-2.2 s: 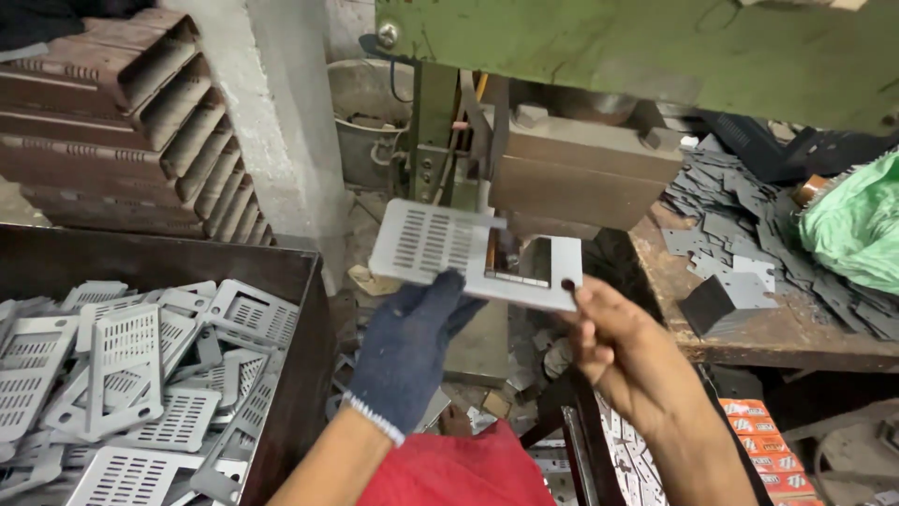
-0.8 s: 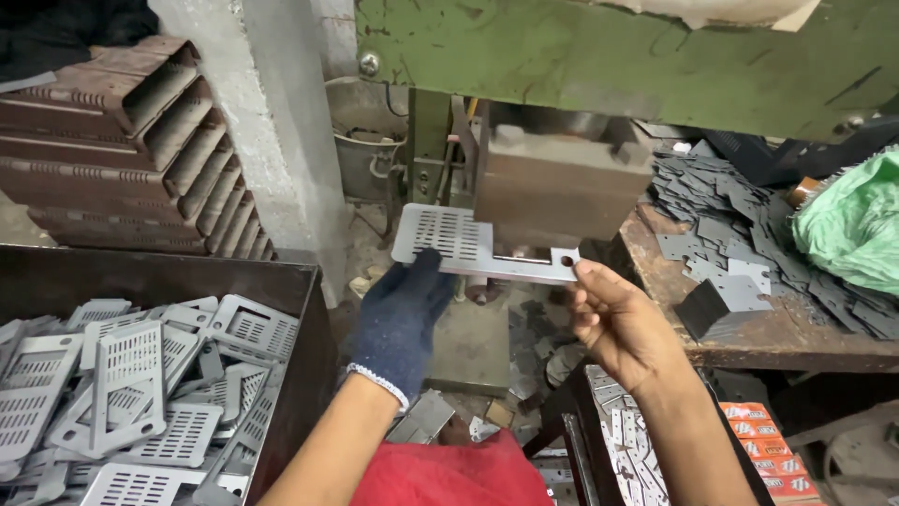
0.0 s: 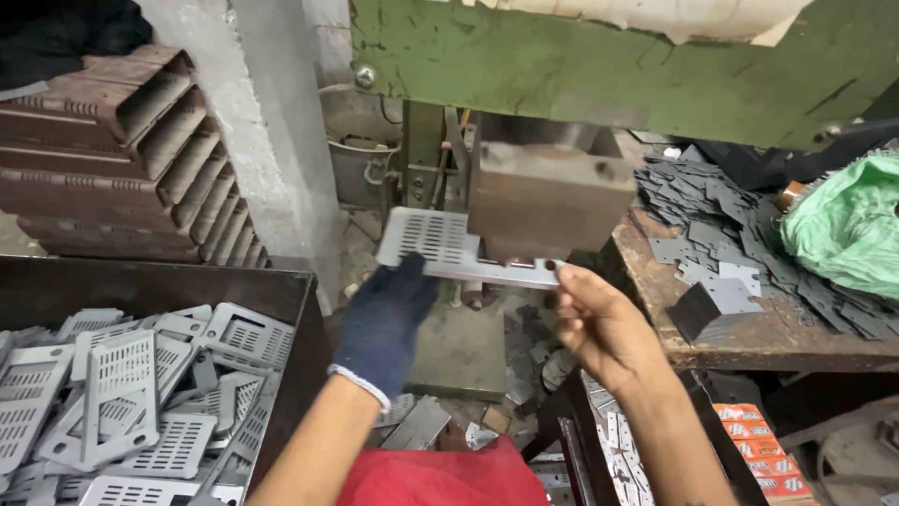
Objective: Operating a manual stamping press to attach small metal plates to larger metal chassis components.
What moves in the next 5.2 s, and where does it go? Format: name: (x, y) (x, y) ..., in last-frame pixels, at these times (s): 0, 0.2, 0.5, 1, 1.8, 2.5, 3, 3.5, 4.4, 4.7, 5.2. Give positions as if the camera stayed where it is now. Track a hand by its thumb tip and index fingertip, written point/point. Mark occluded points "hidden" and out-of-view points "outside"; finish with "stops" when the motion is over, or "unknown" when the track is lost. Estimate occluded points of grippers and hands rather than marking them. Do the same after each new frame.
slotted metal chassis panel: (471, 252) (447, 248) (446, 249) (391, 356) (430, 456) (479, 376) (492, 369) (496, 366) (496, 361) (513, 356) (548, 319)
small square metal plate: hidden hidden hidden (742, 293) (621, 296) (471, 398) (476, 394) (479, 390) (478, 387) (494, 382) (526, 331)
left hand: (411, 275)/(417, 259) (396, 297)/(401, 261) (406, 294)/(401, 259) (499, 400)/(482, 376) (419, 441)/(433, 432) (435, 401)/(441, 376) (439, 389)/(446, 369) (443, 384)/(445, 366) (442, 378)/(447, 361) (457, 372)/(462, 355) (489, 318)/(500, 304)
right hand: (570, 274)/(567, 276) (548, 275)/(545, 276) (583, 280)/(580, 283) (719, 302)/(779, 281) (626, 330)/(669, 294) (488, 425)/(531, 367) (519, 385)/(518, 380) (523, 383)/(521, 378) (518, 378)/(519, 371) (538, 376)/(543, 369) (578, 332)/(581, 317)

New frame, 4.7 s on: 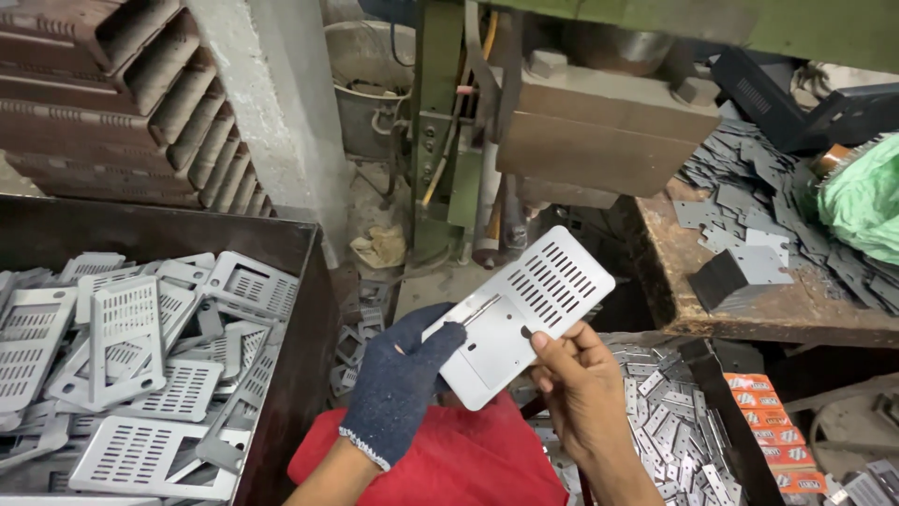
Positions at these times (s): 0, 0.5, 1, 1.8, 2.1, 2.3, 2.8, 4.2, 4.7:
slotted metal chassis panel: (517, 316) (558, 279) (535, 244) (523, 253) (539, 247) (544, 249) (550, 247) hidden hidden
small square metal plate: (496, 343) (534, 291) (517, 250) (516, 259) (531, 254) (534, 257) (542, 253) hidden hidden
slotted metal chassis panel: hidden hidden hidden hidden hidden hidden hidden (115, 284) (232, 259)
left hand: (458, 332)/(463, 315) (496, 276)/(507, 262) (478, 235)/(487, 233) (470, 241)/(479, 231) (484, 235)/(493, 228) (481, 240)/(492, 227) (482, 246)/(493, 220) (140, 325)/(125, 310) (237, 309)/(242, 287)
right hand: (542, 337)/(548, 331) (589, 294)/(592, 279) (565, 243)/(577, 247) (563, 243)/(579, 253) (577, 239)/(591, 246) (580, 240)/(596, 249) (589, 232)/(598, 240) (453, 377)/(459, 379) (604, 371)/(606, 363)

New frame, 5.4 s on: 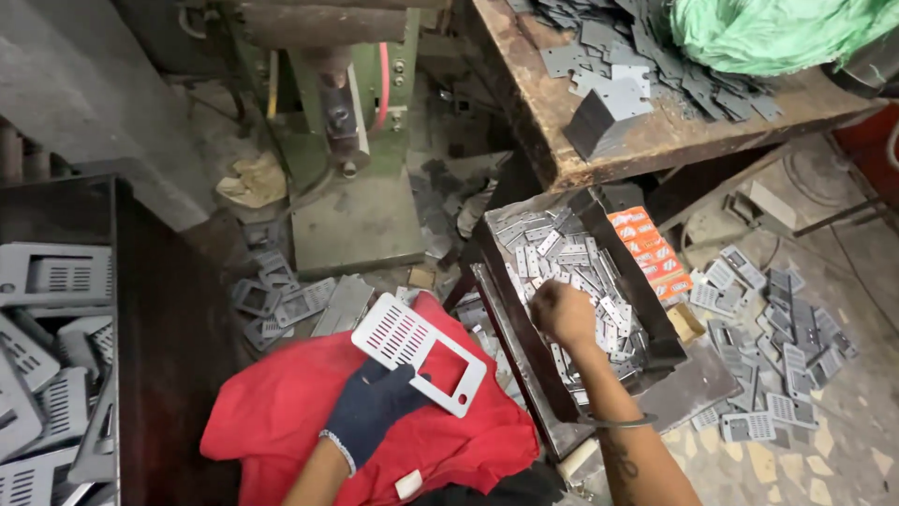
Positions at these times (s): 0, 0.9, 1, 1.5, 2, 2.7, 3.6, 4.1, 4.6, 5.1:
slotted metal chassis panel: (419, 354) (335, 283) (323, 282) (302, 271) (264, 251) (253, 247) (282, 209) (305, 175) (297, 92) (311, 100)
small metal hinge: hidden (367, 321) (355, 313) (327, 309) (300, 276) (292, 281) (331, 250) (348, 216) (331, 120) hidden
left hand: (406, 369)/(411, 344) (320, 311)/(334, 299) (308, 309)/(324, 293) (279, 308)/(302, 299) (232, 279)/(254, 261) (206, 281)/(234, 257) (234, 260)/(265, 247) (248, 251)/(270, 213) (254, 95)/(285, 113) (273, 137)/(289, 127)
right hand: (537, 301)/(540, 298) (383, 325)/(382, 306) (374, 321)/(372, 303) (337, 324)/(335, 311) (385, 266)/(380, 255) (358, 298)/(343, 286) (417, 273)/(398, 259) (428, 242)/(409, 231) (411, 142)/(408, 144) (411, 138)/(411, 140)

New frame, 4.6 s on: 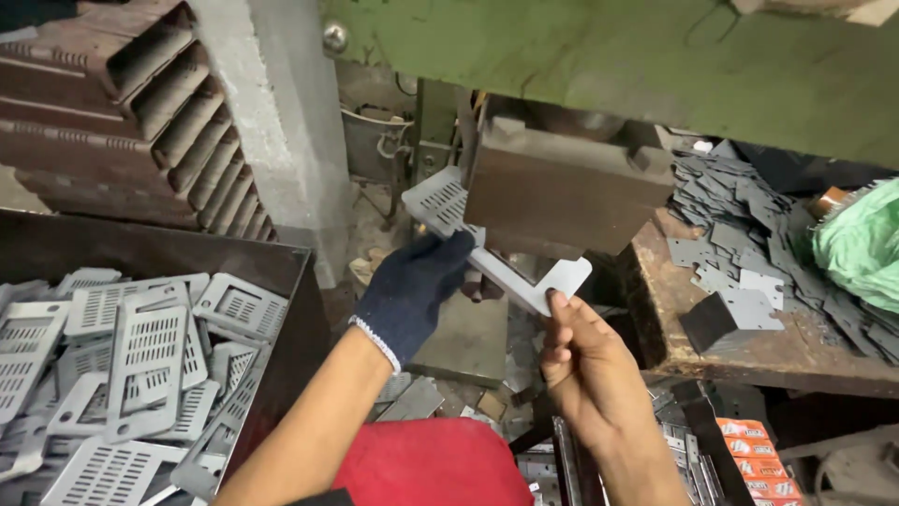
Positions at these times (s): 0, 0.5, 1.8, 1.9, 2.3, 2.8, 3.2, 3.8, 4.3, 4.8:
slotted metal chassis panel: (492, 242) (498, 248) (516, 267) (508, 252) (487, 242) (445, 219) outside (431, 387) (461, 355) (472, 369)
small metal hinge: (508, 267) hidden hidden hidden hidden hidden hidden (412, 408) hidden hidden
small square metal plate: hidden hidden hidden hidden hidden (760, 306) (763, 307) (563, 350) (457, 392) (461, 399)
left hand: (464, 238)/(477, 253) (459, 265)/(472, 261) (462, 273)/(475, 261) (454, 260)/(471, 234) (442, 238)/(451, 212) (438, 247)/(438, 224) (349, 438)/(355, 404) (386, 448)/(398, 408) (422, 410)/(429, 376) (424, 416)/(432, 386)
right hand: (567, 300)/(562, 300) (568, 297)/(566, 298) (580, 325)/(572, 322) (565, 316)/(560, 316) (549, 306)/(540, 311) (717, 316)/(785, 300) (738, 324)/(807, 310) (565, 395)/(602, 341) (461, 436)/(496, 366) (502, 388)/(495, 378)

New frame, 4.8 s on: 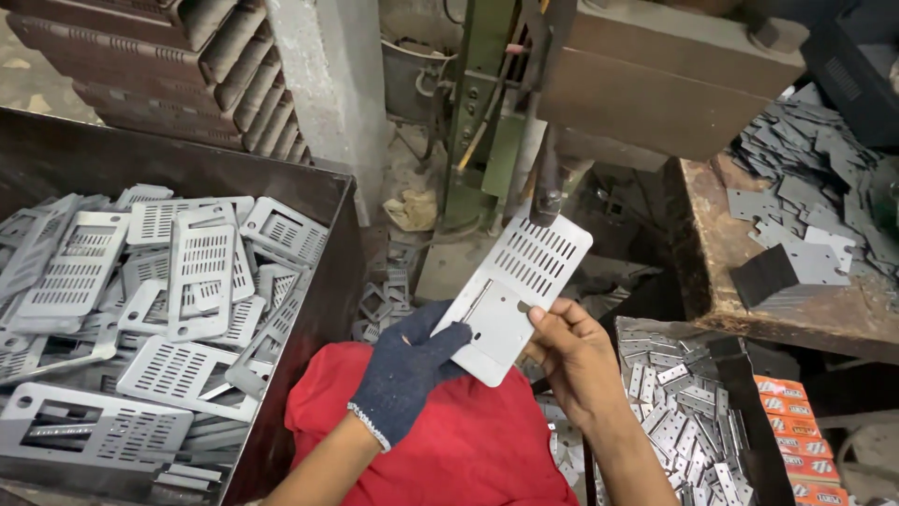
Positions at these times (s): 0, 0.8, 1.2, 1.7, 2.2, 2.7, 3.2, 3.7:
slotted metal chassis panel: (511, 292) (515, 295) (519, 295) (529, 296) (612, 284) (567, 219) stops
small square metal plate: (499, 320) (501, 320) (504, 320) (513, 322) (592, 313) (566, 222) (568, 225) (578, 221)
left hand: (462, 331)/(470, 307) (463, 321)/(471, 304) (463, 321)/(473, 305) (471, 321)/(480, 306) (547, 310)/(535, 261) (529, 217)/(521, 196) (514, 242)/(519, 206) (530, 231)/(529, 195)
right hand: (540, 313)/(533, 304) (545, 311)/(538, 305) (546, 313)/(540, 309) (555, 320)/(551, 315) (648, 310)/(642, 283) (612, 206)/(610, 209) (615, 208)/(613, 211) (628, 211)/(628, 197)

